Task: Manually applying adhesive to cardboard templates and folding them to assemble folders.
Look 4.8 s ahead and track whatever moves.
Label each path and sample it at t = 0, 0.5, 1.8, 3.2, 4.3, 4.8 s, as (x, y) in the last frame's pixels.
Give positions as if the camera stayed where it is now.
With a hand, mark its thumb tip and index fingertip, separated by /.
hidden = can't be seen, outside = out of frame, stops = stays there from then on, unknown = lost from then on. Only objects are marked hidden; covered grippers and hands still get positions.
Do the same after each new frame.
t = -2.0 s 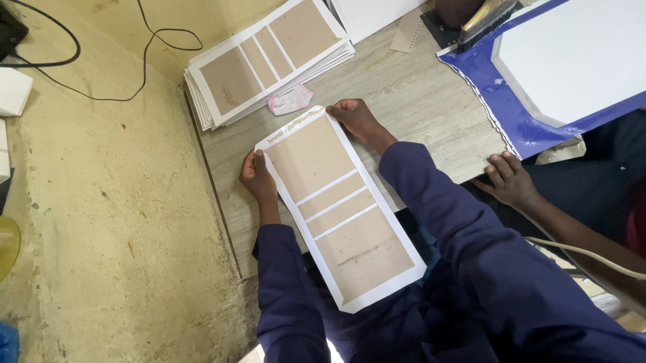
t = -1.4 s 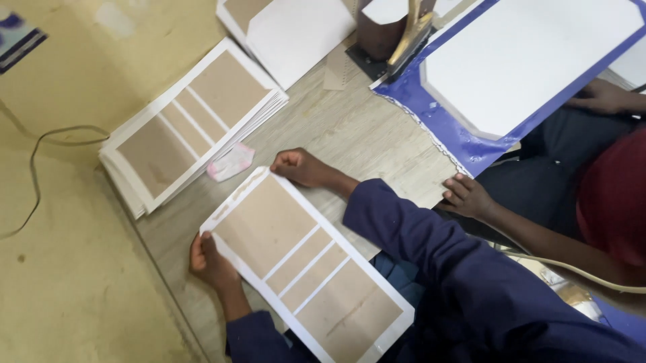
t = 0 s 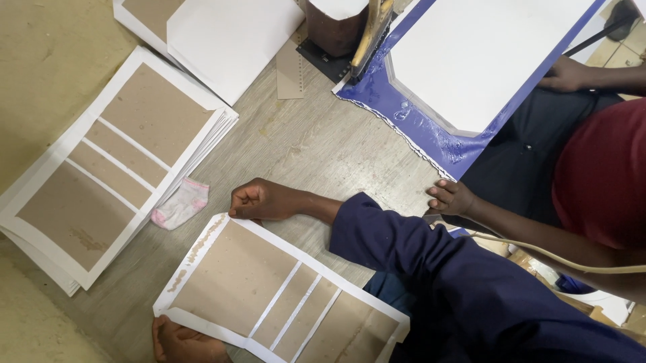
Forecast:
white-bordered cardboard folder template: (290, 306) (292, 314) (297, 310) (305, 320) (308, 327) (309, 328)
small pink and white sock: (182, 204) (182, 204) (182, 204) (182, 204) (182, 204) (195, 278)
left hand: (167, 321)/(170, 313) (169, 313)/(165, 306) (167, 313)/(173, 303) (219, 309)/(204, 303) (213, 319)/(199, 308) (215, 318)/(210, 308)
right hand: (229, 215)/(241, 220) (229, 217)/(243, 221) (233, 215)/(244, 221) (222, 294)/(217, 285) (228, 273)/(238, 255) (203, 287)/(193, 279)

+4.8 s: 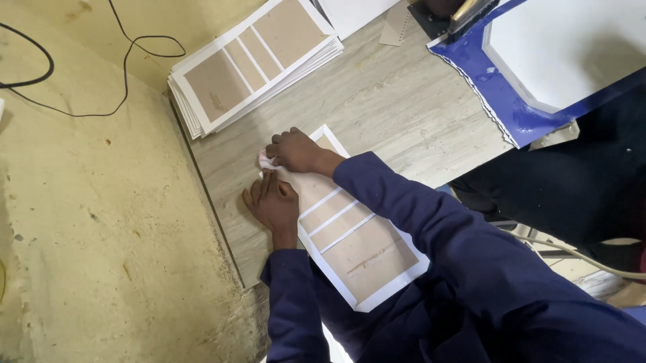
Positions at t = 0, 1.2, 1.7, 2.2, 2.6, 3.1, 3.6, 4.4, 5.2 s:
small pink and white sock: (271, 159) (304, 126) stops
green-covered bundle of notebook pages: hidden hidden (412, 126) (418, 126) (426, 160) (431, 149) (417, 134) (411, 143) (418, 133)
left hand: (277, 182)/(276, 174) (275, 183)/(274, 175) (316, 171)/(319, 163) (390, 130)/(381, 112) (441, 203)/(444, 201) (422, 172)/(418, 165) (381, 145)/(384, 142) (380, 145)/(384, 141) (382, 143)/(394, 138)
right hand: (275, 163)/(270, 156) (337, 181)/(325, 164) (439, 169)/(433, 163) (423, 116)/(417, 106) (400, 153)/(408, 131) (447, 134)/(447, 135) (441, 122)/(431, 117) (434, 127)/(421, 125) (439, 124)/(418, 110)

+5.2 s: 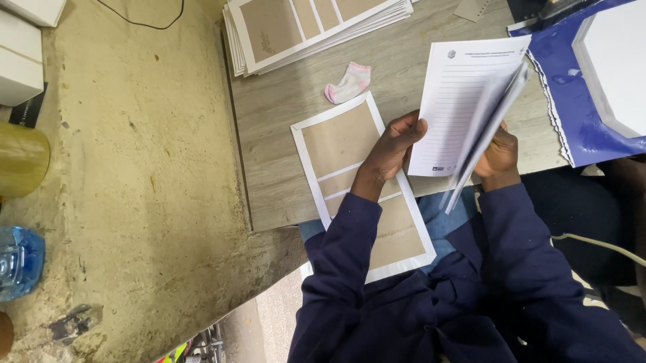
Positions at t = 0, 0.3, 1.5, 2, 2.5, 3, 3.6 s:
green-covered bundle of notebook pages: (470, 116) (466, 116) (474, 108) (492, 106) (492, 108) (490, 105) (473, 107)
left hand: (429, 117)/(443, 115) (422, 123)/(432, 124) (432, 108)/(425, 89) (450, 96)/(450, 81) (453, 93)/(453, 79) (449, 85)/(448, 71) (438, 85)/(438, 76)
right hand: (495, 113)/(477, 94) (494, 112)/(474, 94) (498, 109)/(477, 87) (500, 120)/(490, 97) (502, 121)/(492, 98) (511, 111)/(493, 91) (502, 106)/(487, 98)

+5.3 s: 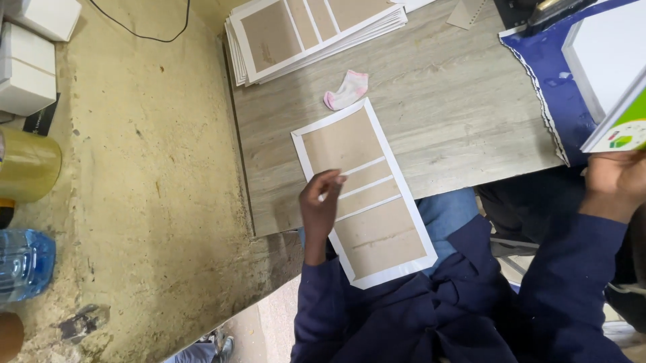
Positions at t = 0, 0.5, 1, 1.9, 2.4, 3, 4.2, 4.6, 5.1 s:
small pink and white sock: (348, 91) (348, 91) (348, 91) (361, 109) (434, 83) (443, 78) stops
left hand: (340, 178)/(340, 172) (304, 177)/(304, 169) (322, 146)/(311, 132) (311, 151)/(309, 143) (293, 233)/(309, 247) (300, 256)/(302, 239) (286, 141)/(287, 132) (288, 144)/(289, 135) (288, 145)/(290, 138)

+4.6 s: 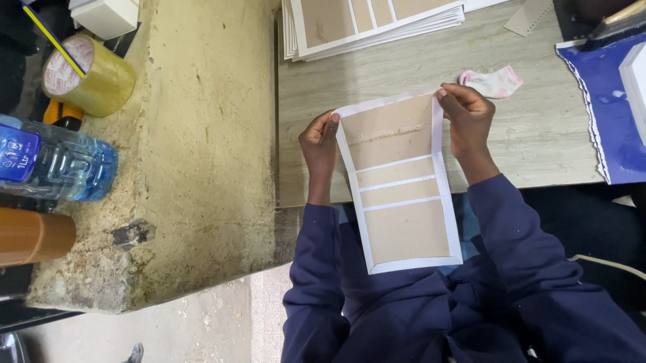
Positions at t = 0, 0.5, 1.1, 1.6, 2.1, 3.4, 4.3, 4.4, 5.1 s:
left hand: (334, 117)/(335, 109) (333, 118)/(335, 113) (335, 125)/(335, 118) (332, 129)/(338, 121) (337, 126)/(339, 120) (342, 117)/(343, 116) (353, 134)/(353, 118) (354, 134)/(353, 120) (355, 136)/(360, 117)
right hand: (441, 93)/(445, 85) (442, 96)/(436, 94) (439, 97)/(438, 104) (443, 93)/(442, 101) (442, 96)/(443, 104) (361, 125)/(368, 101) (362, 128)/(363, 108) (360, 127)/(377, 99) (374, 134)/(375, 123)

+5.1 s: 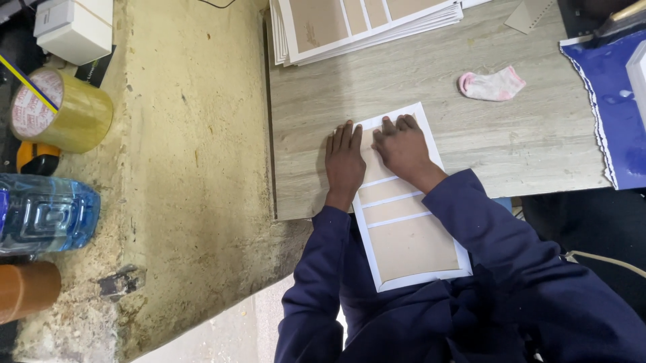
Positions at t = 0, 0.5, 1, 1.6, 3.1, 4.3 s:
white-bordered cardboard folder template: (398, 199) (401, 196) (402, 194) (402, 195) (406, 134) (409, 135)
small pink and white sock: (492, 85) (466, 86) (341, 131) (472, 96) (458, 113) (437, 158)
left hand: (353, 147)/(359, 127) (377, 139)/(370, 122) (373, 143)/(372, 154) (338, 217)/(340, 242) (363, 149)/(340, 131) (366, 145)/(345, 128)
right hand: (373, 144)/(374, 132) (465, 84)/(465, 79) (342, 133)/(343, 134) (473, 95)/(473, 96) (458, 112)/(462, 109) (444, 160)/(440, 163)

